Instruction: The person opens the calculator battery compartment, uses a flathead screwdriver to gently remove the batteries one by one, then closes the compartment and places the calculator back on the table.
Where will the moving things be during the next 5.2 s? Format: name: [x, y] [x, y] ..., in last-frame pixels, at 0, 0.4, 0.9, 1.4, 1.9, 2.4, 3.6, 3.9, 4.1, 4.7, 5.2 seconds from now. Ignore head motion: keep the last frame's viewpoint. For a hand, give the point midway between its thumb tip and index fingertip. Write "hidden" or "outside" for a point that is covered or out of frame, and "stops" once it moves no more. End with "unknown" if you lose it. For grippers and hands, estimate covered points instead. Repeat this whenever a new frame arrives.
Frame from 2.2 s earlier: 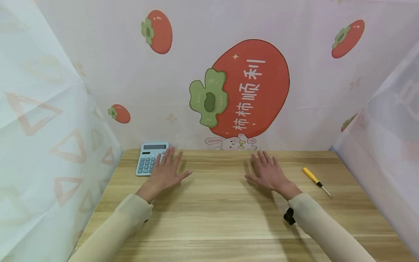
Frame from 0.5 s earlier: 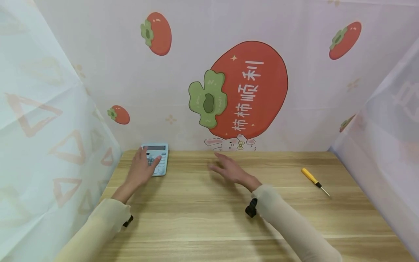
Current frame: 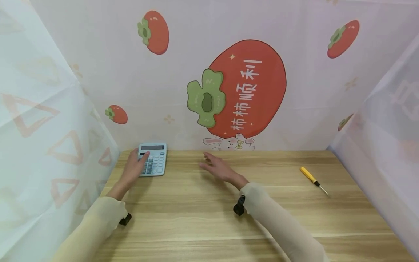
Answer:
light blue calculator: [151, 159] [151, 159] [151, 159] [151, 159] [151, 160] [152, 159] [157, 164] [160, 164] [164, 164] [177, 162] [189, 162]
left hand: [138, 150] [134, 150] [133, 151] [135, 152] [136, 152] [136, 155] [141, 162] [144, 163] [147, 163] [161, 162] [173, 162]
right hand: [199, 158] [188, 157] [176, 158] [168, 159] [162, 159] [158, 160] [165, 166] [169, 166] [172, 166] [186, 165] [198, 164]

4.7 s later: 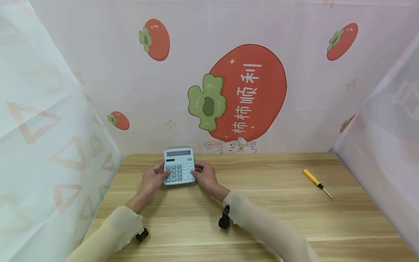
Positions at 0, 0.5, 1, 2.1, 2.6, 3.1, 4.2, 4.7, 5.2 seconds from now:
light blue calculator: [179, 166] [191, 166] [203, 167] [215, 175] stops
left hand: [163, 166] [175, 165] [187, 167] [199, 176] [200, 175] [200, 174] [206, 187] [206, 187] unknown
right hand: [188, 168] [200, 168] [212, 169] [224, 177] [225, 177] [226, 175] [224, 161] [220, 161] [218, 161]

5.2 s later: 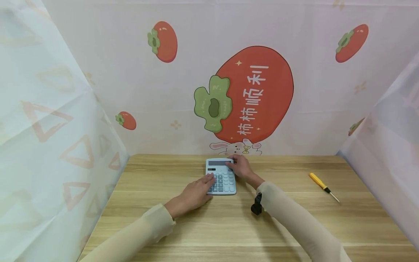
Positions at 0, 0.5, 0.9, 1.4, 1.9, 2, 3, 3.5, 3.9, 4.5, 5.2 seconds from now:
light blue calculator: [221, 176] [221, 177] [222, 177] [221, 175] [221, 173] [221, 173] [220, 168] [214, 167] [213, 167] [215, 170] [217, 172]
right hand: [223, 163] [224, 162] [226, 162] [227, 163] [227, 162] [227, 162] [227, 155] [226, 153] [225, 155] stops

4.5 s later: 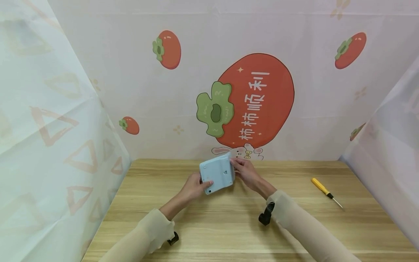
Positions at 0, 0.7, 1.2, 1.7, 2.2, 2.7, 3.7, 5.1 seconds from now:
light blue calculator: [217, 174] [219, 176] [223, 178] [225, 181] [226, 183] [225, 185] [225, 187] [225, 189]
left hand: [209, 179] [209, 180] [211, 184] [212, 189] [213, 193] [212, 196] stops
right hand: [226, 161] [225, 159] [222, 161] [218, 163] [216, 167] [214, 169] [213, 170] [214, 173]

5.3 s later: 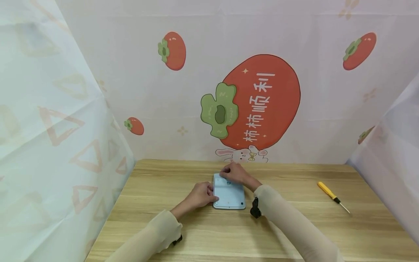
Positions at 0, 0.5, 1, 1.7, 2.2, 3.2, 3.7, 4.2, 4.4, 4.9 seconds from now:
left hand: [213, 197] [213, 197] [212, 197] [218, 185] [220, 187] stops
right hand: [217, 175] [217, 176] [219, 175] [223, 175] [223, 181] [222, 184] stops

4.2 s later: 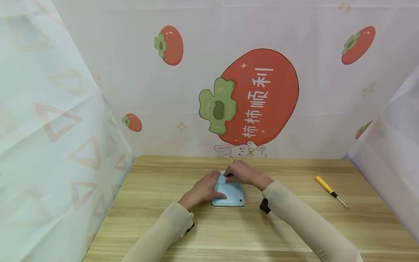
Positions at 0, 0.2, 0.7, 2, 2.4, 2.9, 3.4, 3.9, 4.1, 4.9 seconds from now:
light blue battery cover: hidden hidden hidden [224, 174] [223, 173] [223, 172] [223, 172] [224, 171] [224, 171] [232, 166]
right hand: [222, 181] [221, 181] [221, 181] [222, 181] [222, 181] [222, 181] [222, 178] [221, 174] [221, 172] [229, 164]

